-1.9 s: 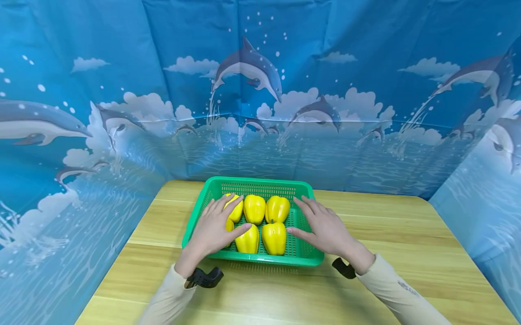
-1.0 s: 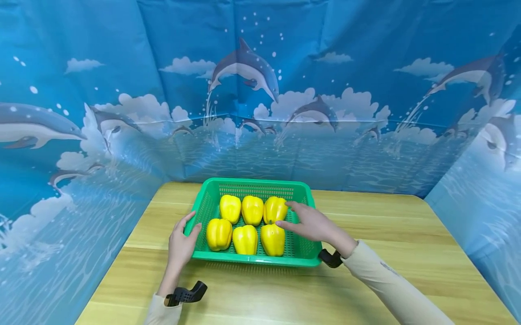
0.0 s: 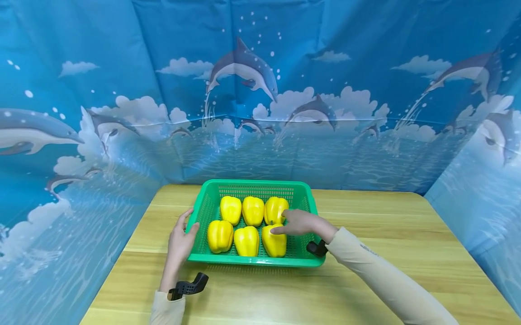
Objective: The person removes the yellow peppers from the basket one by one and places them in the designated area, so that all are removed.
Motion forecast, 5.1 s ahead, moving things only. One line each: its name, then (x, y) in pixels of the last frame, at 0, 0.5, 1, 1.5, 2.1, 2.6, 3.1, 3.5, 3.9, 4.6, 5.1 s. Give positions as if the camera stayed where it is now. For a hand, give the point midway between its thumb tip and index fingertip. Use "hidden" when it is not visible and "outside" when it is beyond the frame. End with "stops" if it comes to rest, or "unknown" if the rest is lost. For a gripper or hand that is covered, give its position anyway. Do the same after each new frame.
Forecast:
yellow bell pepper: (274, 240) (274, 240) (275, 241) (275, 241) (275, 238) (279, 223) (292, 201) (316, 189) (333, 190) (335, 207) (335, 212)
right hand: (284, 223) (284, 237) (282, 239) (282, 240) (283, 237) (285, 217) (300, 197) (326, 184) (344, 185) (347, 201) (346, 206)

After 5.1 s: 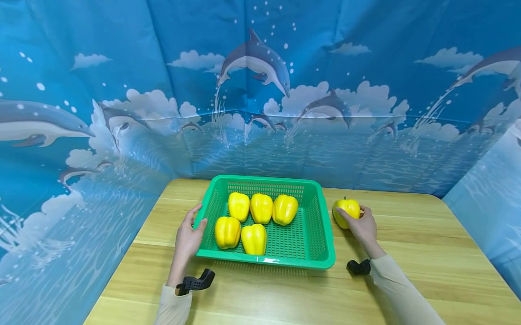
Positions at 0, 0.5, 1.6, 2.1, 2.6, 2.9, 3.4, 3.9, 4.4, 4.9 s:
right hand: (358, 207) (358, 207) (361, 198) (345, 184) (320, 185) (308, 189) (300, 191) (299, 196) (298, 200) (296, 202)

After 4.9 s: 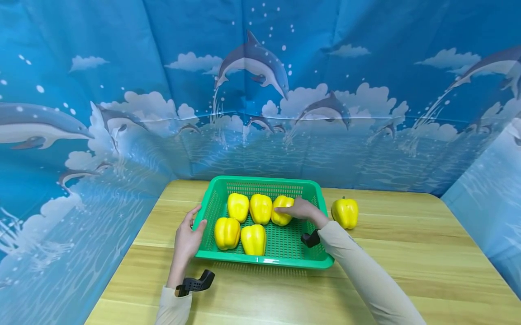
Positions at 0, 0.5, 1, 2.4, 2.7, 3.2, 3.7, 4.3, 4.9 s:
yellow bell pepper: (283, 210) (283, 211) (283, 212) (284, 206) (283, 204) (287, 199) (299, 192) (323, 188) (347, 191)
right hand: (295, 203) (296, 203) (298, 201) (297, 197) (294, 195) (299, 189) (311, 183) (337, 179) (362, 182)

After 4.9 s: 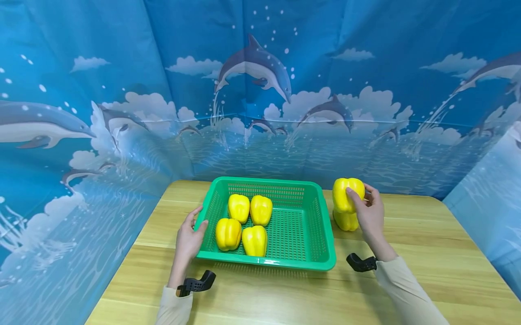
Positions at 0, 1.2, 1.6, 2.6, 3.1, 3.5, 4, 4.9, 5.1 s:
yellow bell pepper: (348, 195) (377, 205) (375, 212) (372, 217) stops
right hand: (364, 186) (391, 199) (394, 205) (390, 209) (389, 211) (392, 211) (387, 201) (333, 199) (321, 202)

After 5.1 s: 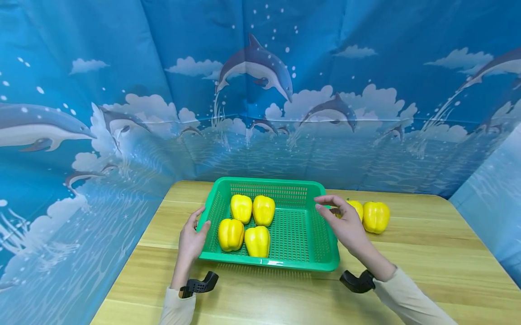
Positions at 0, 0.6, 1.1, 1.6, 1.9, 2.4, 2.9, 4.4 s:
yellow bell pepper: (257, 241) (257, 241) (257, 241) (257, 241) (257, 241) (259, 241) (259, 241) (260, 221)
right hand: (324, 202) (294, 216) (280, 228) (271, 232) (268, 233) (266, 231) (265, 235) (266, 212)

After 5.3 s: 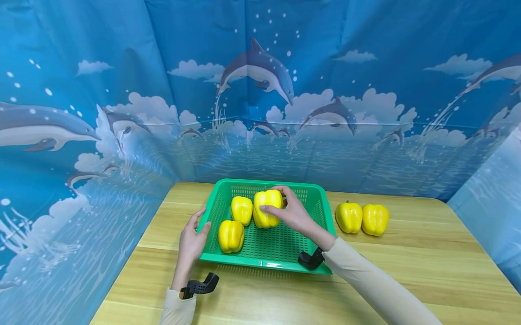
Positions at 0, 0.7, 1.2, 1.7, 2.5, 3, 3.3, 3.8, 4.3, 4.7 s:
yellow bell pepper: (268, 209) (285, 203) (306, 198) (347, 195) (395, 200) (410, 204) (413, 208) (414, 215) (411, 220) (407, 221)
right hand: (275, 198) (292, 191) (320, 190) (361, 186) (410, 194) (427, 199) (429, 204) (432, 212) (428, 216) (425, 217)

